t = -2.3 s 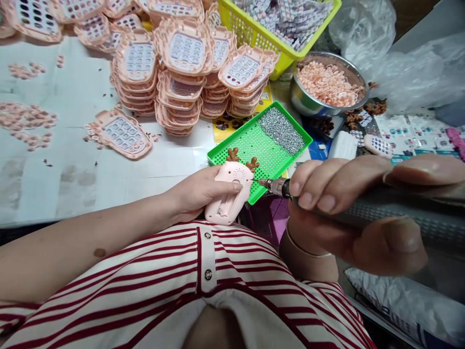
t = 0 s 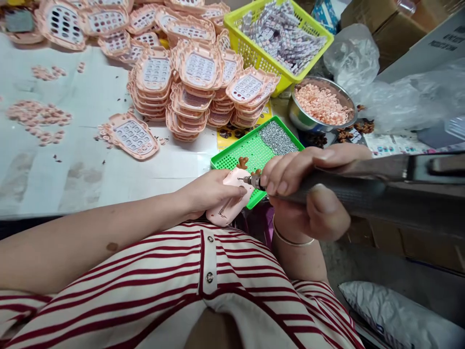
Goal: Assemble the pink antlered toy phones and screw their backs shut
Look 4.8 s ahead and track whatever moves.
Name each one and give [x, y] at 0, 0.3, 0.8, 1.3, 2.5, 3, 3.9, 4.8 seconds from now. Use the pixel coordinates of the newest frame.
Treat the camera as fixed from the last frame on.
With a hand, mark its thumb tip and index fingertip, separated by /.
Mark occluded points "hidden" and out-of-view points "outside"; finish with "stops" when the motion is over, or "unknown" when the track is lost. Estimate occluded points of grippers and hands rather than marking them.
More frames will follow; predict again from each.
pink antlered toy phone: [230, 198] [231, 199] [229, 193] [227, 182] [232, 168] [230, 167] [231, 165] [232, 163]
grey electric screwdriver: [360, 189] [356, 179] [375, 198] [364, 170] [357, 205] [364, 177] [360, 216] [347, 215]
left hand: [252, 192]/[246, 188] [253, 195]/[247, 190] [246, 189]/[246, 184] [235, 177]/[243, 170] [243, 165]/[244, 157] [239, 162]/[242, 154] [243, 154]/[243, 155] [251, 160]/[244, 154]
right hand: [308, 200]/[329, 167] [275, 198]/[288, 176] [337, 190]/[345, 176] [295, 171]/[303, 158] [281, 217]/[297, 201] [305, 172]/[315, 159] [336, 223]/[347, 198] [241, 236]/[260, 199]

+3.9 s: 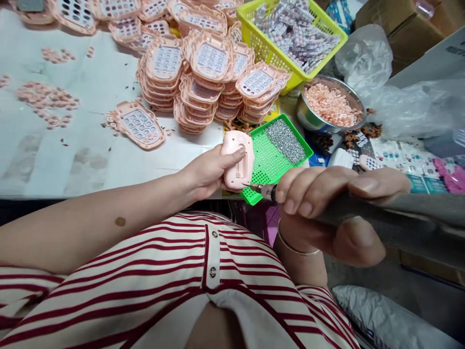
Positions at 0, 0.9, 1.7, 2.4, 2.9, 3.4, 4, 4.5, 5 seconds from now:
pink antlered toy phone: [238, 160] [238, 158] [142, 141] [84, 146] hidden hidden hidden hidden hidden
pink antlered phone back shell with circuit board: hidden hidden outside outside outside outside [101, 133] [37, 139] [59, 137]
pink phone front shell with keypad: [140, 125] [140, 125] [140, 125] [140, 125] [140, 125] [140, 125] [140, 125] [140, 125] [125, 116]
left hand: [251, 149]/[250, 151] [258, 157]/[251, 150] [128, 115]/[172, 130] [35, 153]/[91, 131] outside outside [57, 147]/outside outside/[51, 105] outside/[81, 109]
right hand: [350, 218]/[362, 194] [254, 224]/[271, 192] unknown

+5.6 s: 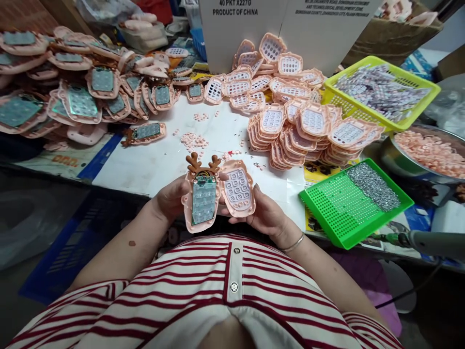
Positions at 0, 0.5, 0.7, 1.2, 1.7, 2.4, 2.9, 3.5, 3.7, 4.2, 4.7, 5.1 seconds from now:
pink antlered phone back shell with circuit board: [203, 201] [215, 222] [219, 221] [212, 215] [217, 188] [225, 193] [228, 204] [238, 191] [241, 193] [257, 179] [218, 176] [242, 179]
pink phone front shell with keypad: [238, 189] [241, 190] [243, 191] [242, 189] [235, 187] [232, 195] [238, 203] [237, 183] [241, 185] [256, 175] [222, 172] [248, 177]
left hand: [188, 179]/[224, 181] [191, 193]/[239, 195] [206, 196]/[242, 199] [190, 193]/[233, 183] [227, 179]/[225, 166] [240, 188]/[236, 172] [232, 188]/[236, 181] [235, 185]/[236, 174] [244, 188]/[245, 180] [253, 190]/[255, 171] [202, 159]/[217, 158] [226, 162]/[245, 163]
right hand: [251, 181]/[227, 188] [253, 186]/[233, 185] [255, 187]/[235, 186] [257, 188]/[236, 184] [236, 197]/[230, 184] [224, 210]/[229, 189] [234, 215]/[224, 209] [237, 200]/[236, 182] [236, 203]/[236, 189] [259, 183]/[251, 174] [220, 201]/[226, 193] [243, 200]/[253, 171]

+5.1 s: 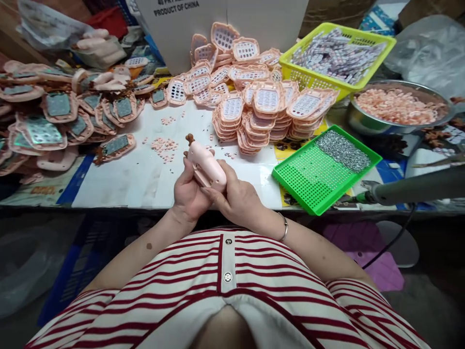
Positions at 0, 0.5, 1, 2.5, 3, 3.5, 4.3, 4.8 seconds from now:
grey electric screwdriver: [420, 187] [420, 187] outside [449, 173] [396, 185] [387, 170] [463, 193] [461, 167]
pink antlered phone back shell with circuit board: [206, 167] [213, 163] [258, 204] [269, 205] [268, 205] [267, 205] [264, 207] [263, 206]
left hand: [187, 153]/[206, 150] [200, 153]/[220, 147] [262, 187]/[267, 185] [276, 202]/[278, 194] [278, 203]/[280, 192] [279, 202]/[280, 193] [275, 203]/[276, 194] [271, 201]/[273, 191]
right hand: [205, 185]/[214, 157] [257, 197]/[254, 171] [462, 201]/[457, 166] [367, 173]/[363, 161] [390, 197]/[357, 171] [317, 192]/[323, 171] [387, 200]/[388, 181] [364, 168]/[367, 163]

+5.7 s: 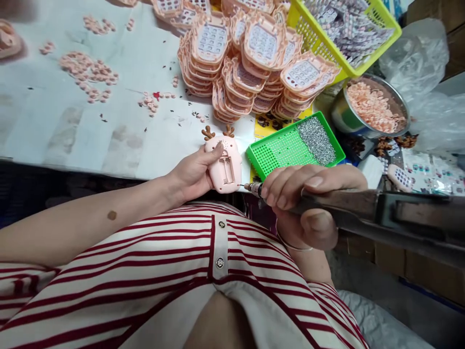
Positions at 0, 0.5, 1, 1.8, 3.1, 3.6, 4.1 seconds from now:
grey electric screwdriver: [363, 211] [356, 205] [388, 192] [423, 179] hidden [433, 288] [452, 191]
pink antlered phone back shell with circuit board: [224, 164] [225, 164] [226, 167] [226, 170] [223, 184] [231, 191] [226, 170]
left hand: [226, 143]/[230, 140] [229, 143]/[232, 140] [229, 146]/[232, 141] [231, 149]/[235, 146] [237, 185]/[238, 178] [245, 197]/[247, 190] [232, 159]/[235, 151]
right hand: [301, 216]/[312, 194] [267, 207]/[281, 189] unknown

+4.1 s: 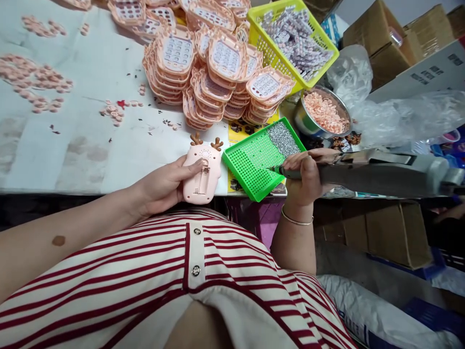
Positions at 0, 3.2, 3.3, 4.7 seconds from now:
grey electric screwdriver: [371, 174] hidden [349, 260] [349, 260]
pink antlered phone back shell with circuit board: [202, 174] [172, 154] [167, 154] hidden
left hand: [207, 162]/[210, 154] [155, 141]/[189, 140] [147, 149]/[185, 138] outside

